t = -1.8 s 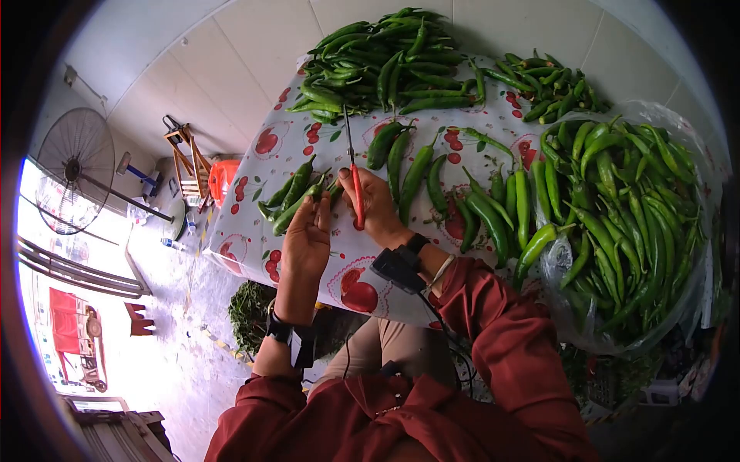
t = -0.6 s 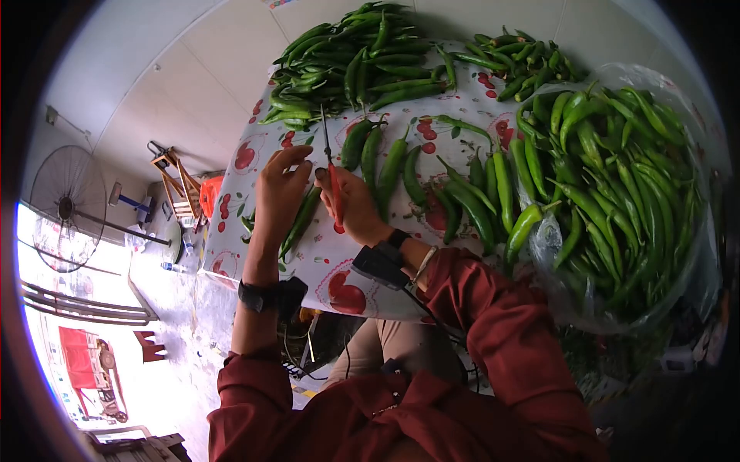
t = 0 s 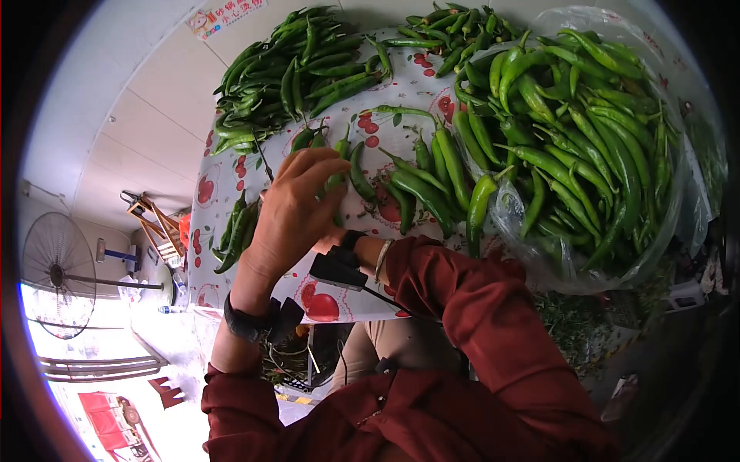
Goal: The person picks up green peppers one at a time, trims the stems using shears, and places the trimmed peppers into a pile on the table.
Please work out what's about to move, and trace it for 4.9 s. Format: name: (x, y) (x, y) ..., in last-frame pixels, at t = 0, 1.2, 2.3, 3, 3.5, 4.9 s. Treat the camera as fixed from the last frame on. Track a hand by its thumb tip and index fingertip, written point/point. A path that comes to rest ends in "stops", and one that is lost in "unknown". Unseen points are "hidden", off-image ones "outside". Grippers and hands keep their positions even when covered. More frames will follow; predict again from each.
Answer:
red-handled shears: (268, 171) (266, 180) (278, 185) (276, 185) (276, 185) (271, 189)
stout dark green pepper: (302, 140) (302, 140) (284, 146) hidden hidden hidden
slender green pepper: (318, 141) (318, 141) (297, 152) (291, 149) (291, 150) hidden
long light green pepper: (338, 164) (309, 149) (312, 172) (308, 174) (307, 169) (288, 154)
short curved green pepper: (358, 173) (330, 149) (325, 158) stops
left hand: (330, 192)/(342, 167) (327, 179)/(333, 176) (308, 161)/(287, 141) (312, 168)/(277, 132) (311, 169)/(275, 130) (294, 161)/(271, 112)
right hand: (268, 211)/(266, 214) (272, 213)/(269, 216) (266, 189)/(271, 204) (264, 195)/(267, 203) (264, 195)/(268, 206) (260, 203)/(263, 211)

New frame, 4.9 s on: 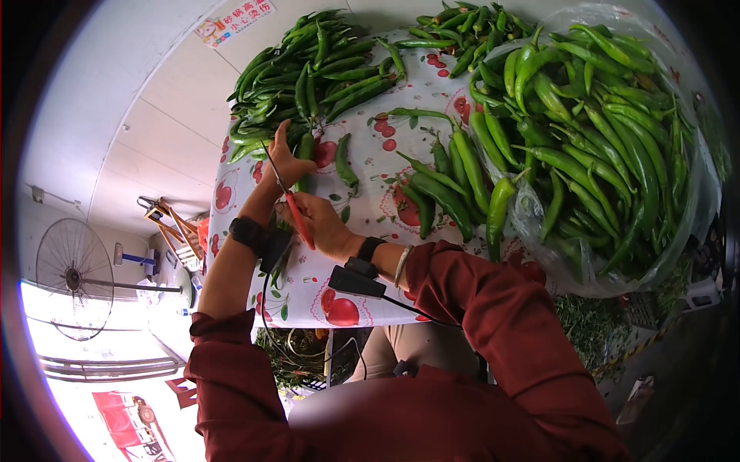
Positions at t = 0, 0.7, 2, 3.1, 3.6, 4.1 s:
red-handled shears: (289, 195) (291, 194) (292, 193) (304, 226) (284, 184) (293, 200)
stout dark green pepper: hidden (224, 165) (222, 202) (218, 208) stops
long light green pepper: (305, 159) (231, 188) (235, 222) stops
short curved green pepper: (343, 162) (343, 162) (343, 162) (343, 162) (346, 155) (284, 124)
left hand: (311, 166)/(286, 117) (234, 194)/(222, 146) (238, 216)/(212, 190) (329, 178)/(345, 157) (342, 177)/(351, 174) (294, 136)/(287, 111)
right hand: (278, 209)/(281, 217) (279, 205)/(292, 218) (279, 201)/(296, 218) (289, 195)/(295, 204) (287, 215)/(289, 213) (280, 204)/(290, 219)

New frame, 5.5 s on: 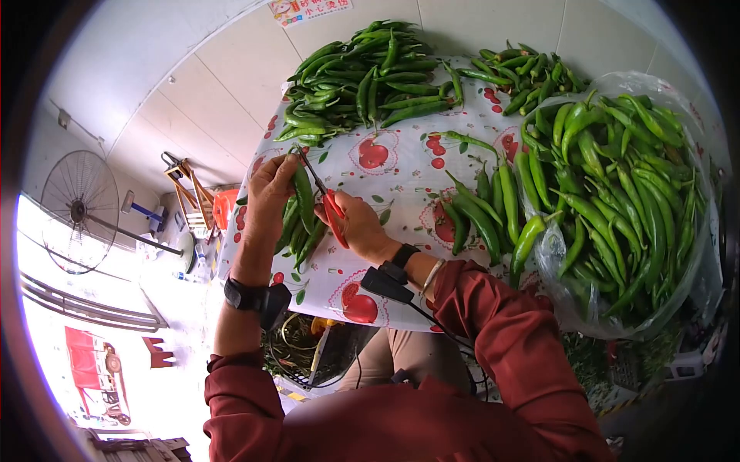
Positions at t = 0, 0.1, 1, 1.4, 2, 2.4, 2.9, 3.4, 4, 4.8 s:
red-handled shears: (325, 195) (326, 194) (326, 197) (333, 189) (337, 186) (342, 184) (341, 186) (343, 224) (335, 183) (335, 185)
short curved green pepper: (304, 194) (308, 199) (283, 211) hidden hidden hidden hidden hidden hidden hidden
bunch of green peppers: (298, 233) (298, 233) (298, 233) (302, 224) (312, 212) (301, 209) (258, 198) (391, 127) (516, 207) (506, 208)
left hand: (290, 158)/(300, 160) (297, 160)/(306, 163) (281, 184)/(281, 179) (313, 215)/(287, 183) (322, 234)/(301, 189) (310, 229)/(289, 189) (270, 209)/(263, 187) (401, 118)/(408, 118) (513, 174)/(517, 173) (501, 206)/(502, 174)
right hand: (318, 211)/(332, 212) (321, 210)/(331, 212) (319, 209)/(328, 222) (324, 199)/(330, 214) (326, 194)/(334, 210) (330, 189)/(335, 208) (331, 192)/(335, 208) (334, 195)/(333, 212) (327, 194)/(331, 210) (323, 195)/(332, 207)

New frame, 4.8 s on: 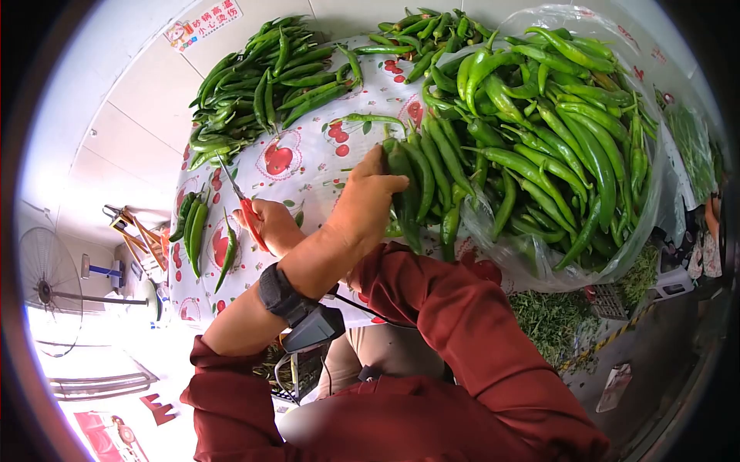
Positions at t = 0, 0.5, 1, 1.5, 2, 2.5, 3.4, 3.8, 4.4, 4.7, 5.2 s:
stout dark green pepper: (183, 215) (183, 215) (183, 215) (183, 215) (183, 215) (183, 215) (183, 215) (186, 207) (216, 234) (214, 238) (194, 233)
slender green pepper: (191, 225) (191, 225) (191, 225) (191, 225) (191, 225) (191, 225) (191, 225) (193, 213) (220, 241) (218, 245) (213, 262)
long light green pepper: (197, 237) (197, 237) (197, 237) (197, 237) (197, 237) (197, 237) (197, 237) (198, 219) (223, 250) (220, 254) (220, 281)
bunch of green peppers: (419, 179) (402, 186) stops
small thin green pepper: (228, 255) (228, 255) (228, 255) (228, 255) (228, 255) (208, 236) hidden hidden hidden hidden hidden
long green pepper: hidden (372, 223) (370, 211) (376, 162) (455, 174) stops
left hand: (406, 180)/(404, 145) (371, 185)/(355, 151) (377, 226)/(359, 174) (386, 170)/(365, 128) (201, 199)/(202, 184) (221, 239)/(214, 230) (241, 188)/(230, 154) (206, 223)/(179, 196) (236, 254)/(205, 223) (235, 257)/(202, 228) (207, 232)/(200, 231)

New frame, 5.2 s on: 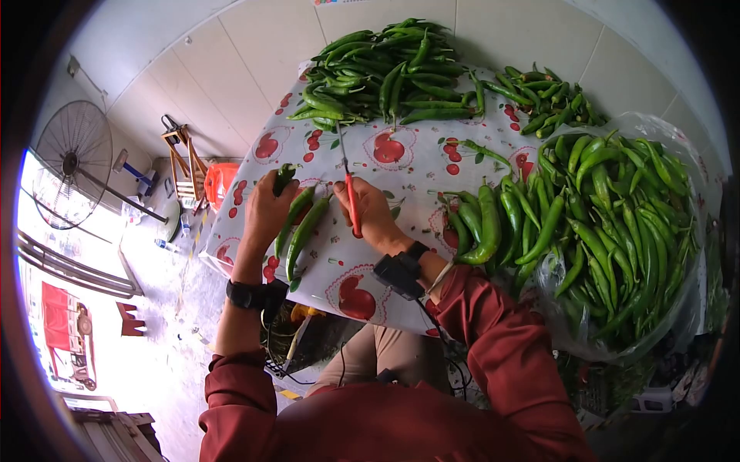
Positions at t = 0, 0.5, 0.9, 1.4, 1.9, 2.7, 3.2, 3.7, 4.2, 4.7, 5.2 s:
red-handled shears: (348, 177) (325, 191) (328, 190) (328, 191) (336, 186) (329, 187) (332, 187) (352, 177) (349, 176) (329, 190) (332, 190)
stout dark green pepper: (282, 179) (278, 170) (293, 175) (285, 180) (283, 201) (270, 208) (279, 212) (306, 216) (285, 213) (265, 211) (277, 218)
slender green pepper: (293, 216) (293, 216) (293, 216) (293, 216) (297, 187) (281, 184) (290, 189) (317, 201) (285, 192) (263, 184) (276, 191)
long light green pepper: (302, 236) (302, 236) (302, 236) (302, 236) (302, 236) (302, 236) (302, 236) (306, 244) (300, 200) (283, 187) (297, 195)
left hand: (297, 184)/(287, 180) (297, 168)/(281, 172) (308, 179)/(290, 183) (300, 182)/(281, 184) (295, 208)/(285, 200) (275, 207)/(267, 185) (281, 215)/(276, 191) (318, 225)/(306, 209) (301, 221)/(283, 199) (282, 211)/(260, 189) (295, 220)/(273, 194)
right hand: (335, 184)/(341, 204) (312, 222)/(332, 204) (314, 216)/(336, 201) (322, 208)/(337, 212) (322, 198)/(331, 199) (316, 212)/(337, 197) (326, 201)/(341, 204) (339, 183)/(346, 202) (335, 185)/(342, 204) (313, 215)/(331, 198) (317, 209)/(331, 196)

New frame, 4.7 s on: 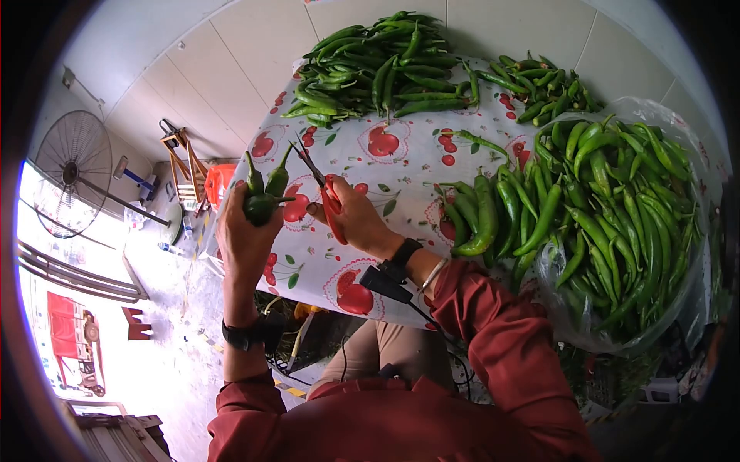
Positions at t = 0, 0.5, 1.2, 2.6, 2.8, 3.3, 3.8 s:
red-handled shears: (323, 186) (325, 185) (331, 176) (339, 163) (354, 165) stops
stout dark green pepper: (259, 209) (271, 216) (272, 155) hidden hidden hidden hidden
slender green pepper: (256, 182) (269, 189) hidden hidden hidden hidden hidden
long light green pepper: (275, 185) (290, 192) (304, 173) (535, 207) stops
left hand: (276, 209)/(254, 188) (289, 216)/(267, 192) (287, 164)/(307, 148) (485, 163)/(494, 129) (339, 86)/(343, 58) (326, 122)/(334, 67) (324, 119)/(337, 68)
right hand: (307, 211)/(325, 194) (310, 205)/(325, 192) (325, 190)/(326, 193) (330, 185)/(328, 183) (342, 169)/(336, 185) (343, 168)/(345, 191) (342, 166)/(346, 190)

